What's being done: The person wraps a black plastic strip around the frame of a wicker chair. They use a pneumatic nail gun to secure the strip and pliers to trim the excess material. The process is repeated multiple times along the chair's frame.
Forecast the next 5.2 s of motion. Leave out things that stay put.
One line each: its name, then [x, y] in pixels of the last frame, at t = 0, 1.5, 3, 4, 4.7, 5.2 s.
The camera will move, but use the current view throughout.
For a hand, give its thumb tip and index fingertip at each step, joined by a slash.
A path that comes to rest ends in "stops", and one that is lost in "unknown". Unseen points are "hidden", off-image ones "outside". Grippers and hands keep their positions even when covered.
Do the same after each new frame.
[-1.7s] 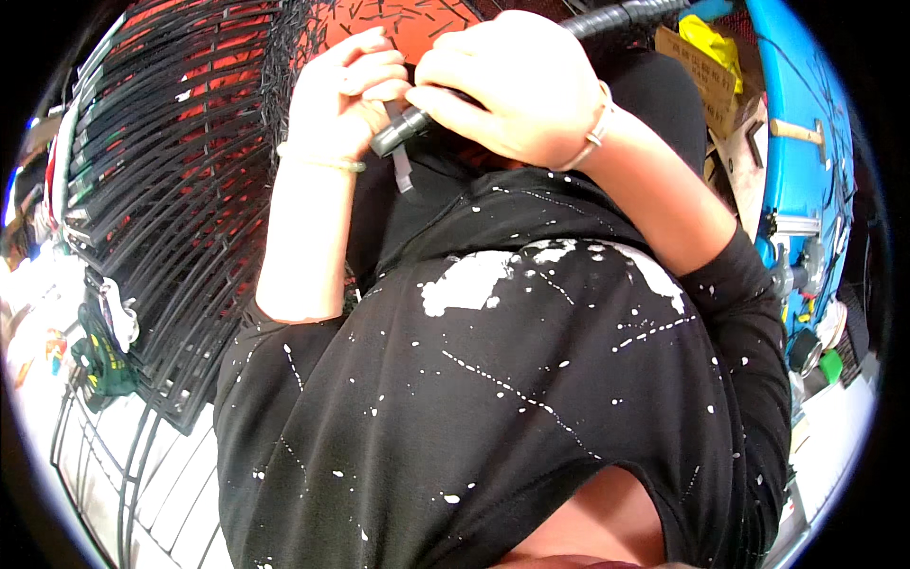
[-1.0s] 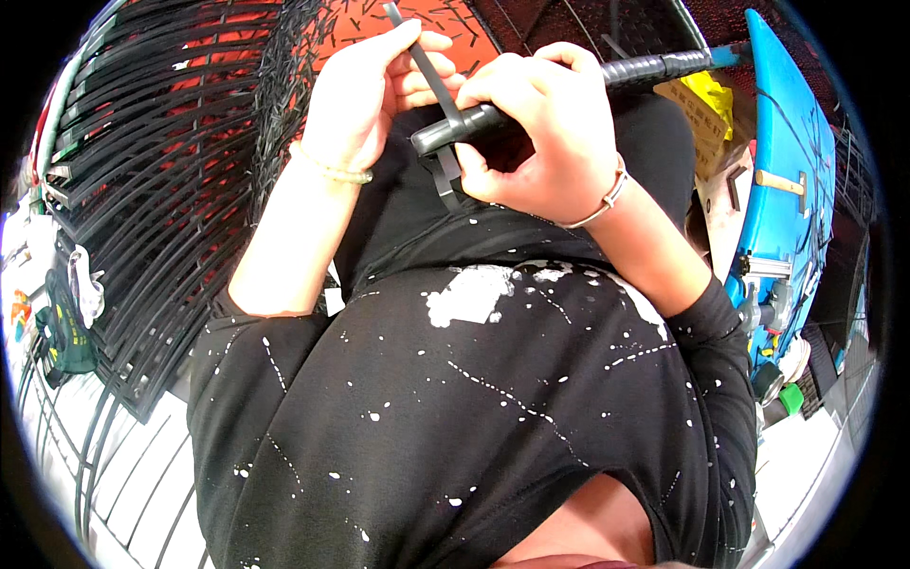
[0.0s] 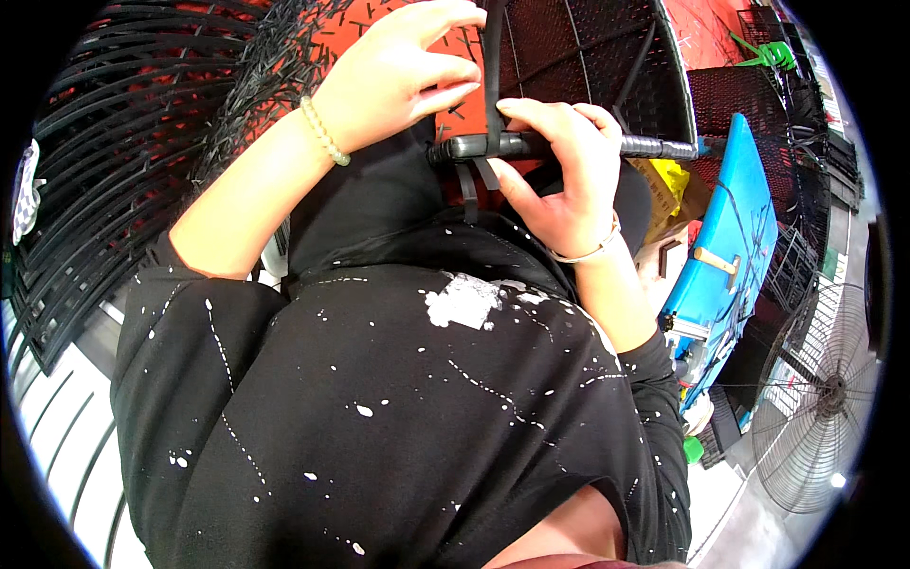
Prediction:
black plastic strip: [492, 78] [494, 124] [508, 139] [510, 141] [513, 142] [511, 155]
left hand: [471, 86]/[475, 63] [480, 98]/[486, 102] [499, 126]/[504, 119] [495, 133]/[500, 132] [489, 134]/[492, 126] [491, 150]/[504, 155]
right hand: [495, 162]/[503, 110] [498, 211]/[488, 195] [493, 208]/[489, 201] [496, 206]/[491, 199] [495, 210]/[489, 200] [498, 217]/[492, 205]

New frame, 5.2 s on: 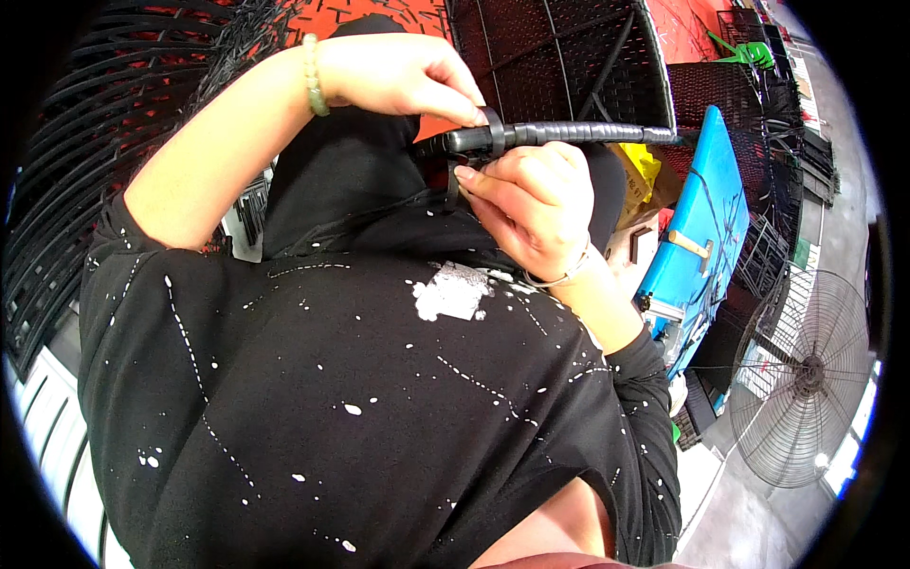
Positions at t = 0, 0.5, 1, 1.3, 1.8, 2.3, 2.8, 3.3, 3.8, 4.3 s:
black wicker chair frame: [562, 88] [572, 91] [591, 106] [596, 101] [607, 99] [611, 110] [612, 125] [600, 137] [601, 139] [606, 162]
black plastic strip: [492, 128] [494, 126] [472, 159] [487, 144] [482, 138] [479, 136] [448, 118] [424, 111] [445, 132] [435, 78]
left hand: [471, 122]/[483, 129] [467, 187]/[513, 86] [445, 179]/[473, 168] [450, 164]/[473, 134] [442, 151]/[473, 130] [462, 155]/[481, 136] [453, 133]/[473, 124] [448, 124]/[435, 119] [475, 136]/[462, 140] [463, 82]/[443, 92]
right hand: [477, 192]/[472, 178] [480, 191]/[480, 177] [475, 191]/[477, 178] [508, 170]/[523, 129] [497, 154]/[506, 118] [483, 150]/[479, 119] [480, 147]/[469, 116] [471, 141]/[473, 117] [489, 147]/[492, 123] [498, 150]/[512, 125]

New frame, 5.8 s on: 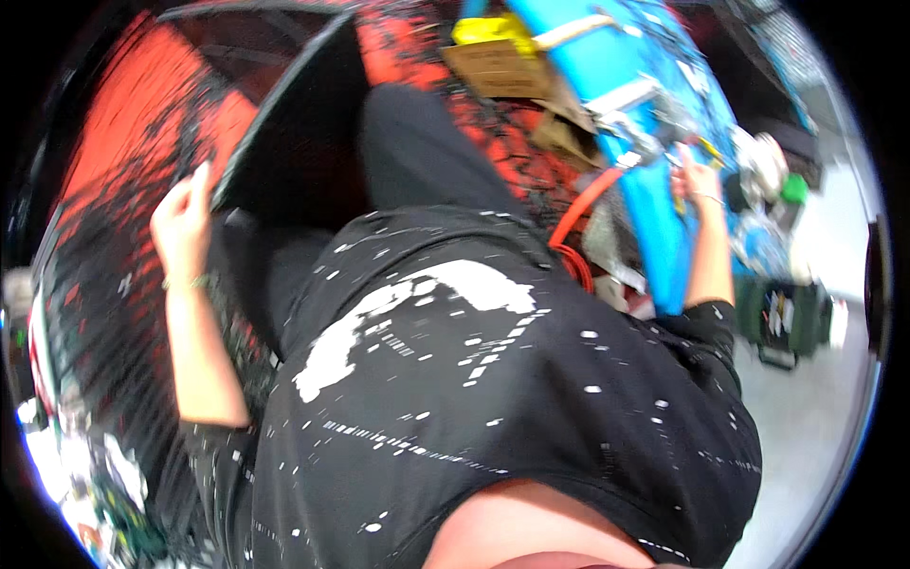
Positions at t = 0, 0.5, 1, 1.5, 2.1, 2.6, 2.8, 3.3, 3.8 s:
black wicker chair frame: [284, 107] [289, 123] [258, 129] [240, 117] [240, 123] [239, 122] [237, 121] [235, 122] [246, 115]
black plastic strip: [213, 196] [227, 193] [231, 180] [233, 181] [226, 179] stops
gray pneumatic nail gun: [654, 121] [655, 123] [646, 59] [382, 161] [345, 206] [340, 218] [340, 216] [342, 216] [334, 217]
left hand: [208, 170]/[212, 187] [216, 169]/[211, 197] [218, 167]/[222, 189] [225, 165]/[230, 192] [220, 171]/[228, 197] stops
right hand: [678, 145]/[674, 172] [678, 119]/[667, 120] [630, 76]/[632, 69] [388, 176]/[373, 139] [376, 222]/[342, 183] [378, 234]/[329, 190] [379, 237]/[329, 193] [377, 233]/[337, 200] [376, 228]/[330, 184]

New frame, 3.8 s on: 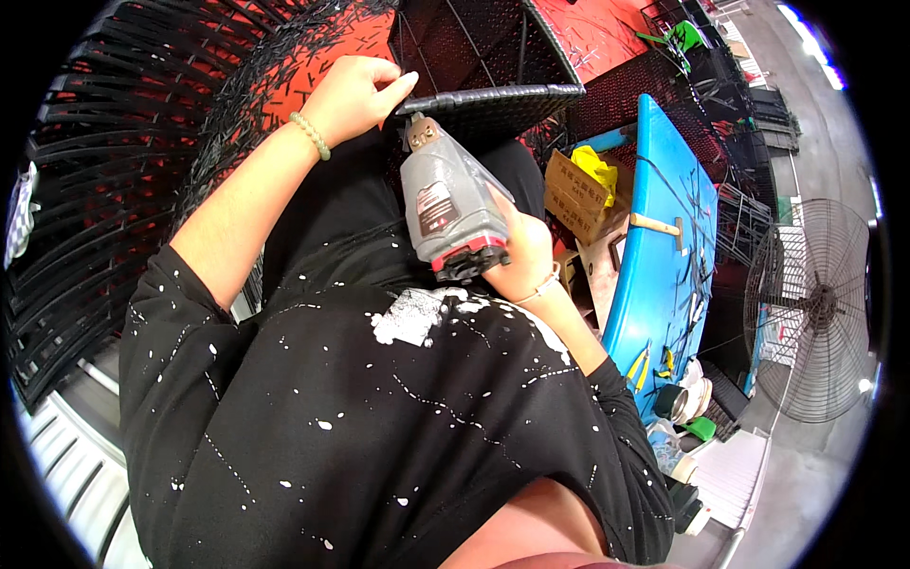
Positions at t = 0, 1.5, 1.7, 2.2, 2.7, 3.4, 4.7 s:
black wicker chair frame: [481, 74] [489, 101] [488, 116] [470, 95] [463, 83] [473, 94] [488, 163]
black plastic strip: [404, 94] hidden hidden [408, 99] [423, 103] [413, 129] [423, 189]
gray pneumatic nail gun: [452, 203] [652, 313] stops
yellow-handled cutting pliers: [640, 366] [635, 368] [639, 380] [625, 194] [443, 112] [500, 109] [652, 350]
left hand: [413, 80]/[385, 99] [390, 117]/[385, 112] [415, 128]/[409, 118] [420, 134]/[409, 132] [422, 149]/[415, 124] [418, 149]/[414, 118] [431, 177]/[415, 171]
right hand: [470, 241]/[483, 183] [646, 343]/[659, 361] [641, 363]/[640, 395] [633, 211]/[636, 193] [484, 140]/[504, 89] [511, 139]/[539, 104] [544, 151]/[560, 130]

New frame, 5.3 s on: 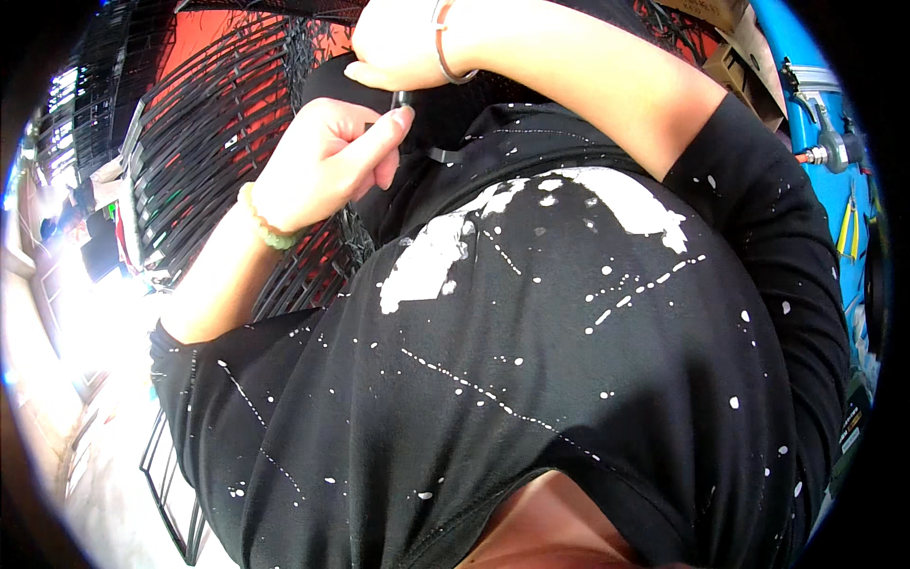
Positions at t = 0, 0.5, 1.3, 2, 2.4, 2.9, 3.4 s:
black wicker chair frame: [412, 92] [398, 132] [396, 62] [396, 61] [395, 73] [389, 73] [346, 59]
black plastic strip: [404, 121] [389, 159] [429, 164] [456, 162] [453, 162] [455, 161] [418, 163]
left hand: [412, 119]/[373, 186] [378, 147]/[334, 218] [407, 142]/[399, 210] [451, 118]/[441, 190] [447, 120]/[442, 189] [447, 114]/[446, 180] [398, 117]/[399, 162]
right hand: [374, 75]/[399, 61] [383, 105]/[402, 95] [395, 119]/[408, 99] [493, 164]/[433, 145] [490, 167]/[431, 138] [482, 168]/[433, 138] [453, 100]/[411, 83]

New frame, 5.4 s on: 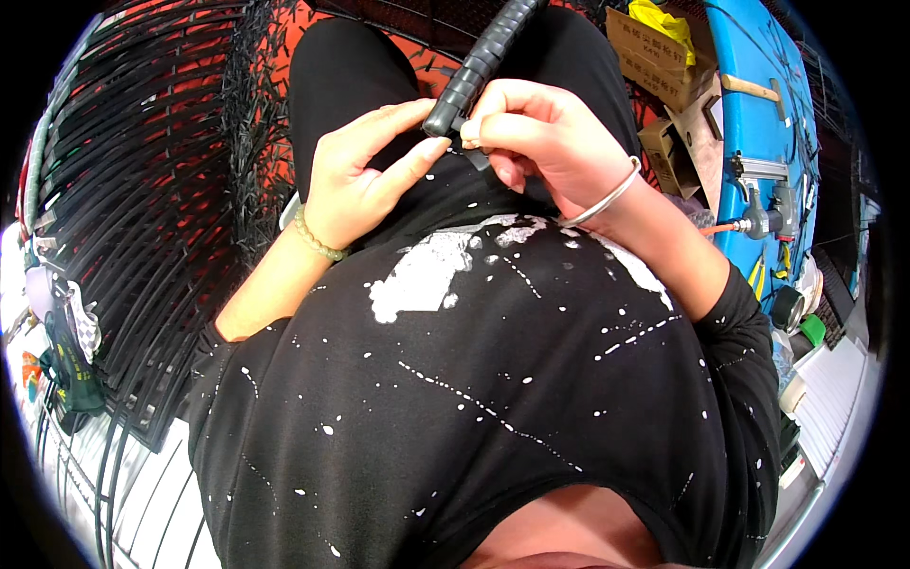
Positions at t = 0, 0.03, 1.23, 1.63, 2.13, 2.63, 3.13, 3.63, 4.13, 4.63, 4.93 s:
black wicker chair frame: [476, 50] [476, 50] [474, 48] [472, 49] [479, 40] [480, 38] [481, 33] [498, 31] stops
left hand: [439, 148]/[437, 105] [440, 150]/[438, 108] [435, 153]/[433, 114] [432, 152]/[433, 113] [434, 153]/[435, 114] [437, 152]/[435, 112] [436, 151]/[434, 112] [454, 142]/[453, 104] stops
right hand: [469, 129]/[479, 143] [469, 130]/[478, 144] [468, 133]/[467, 144] [470, 133]/[469, 146] [467, 135]/[470, 146] [468, 135]/[471, 149] [468, 134]/[471, 147] [482, 118]/[486, 132] [482, 115]/[477, 127] [489, 127]/[486, 136] [486, 130]/[487, 138]

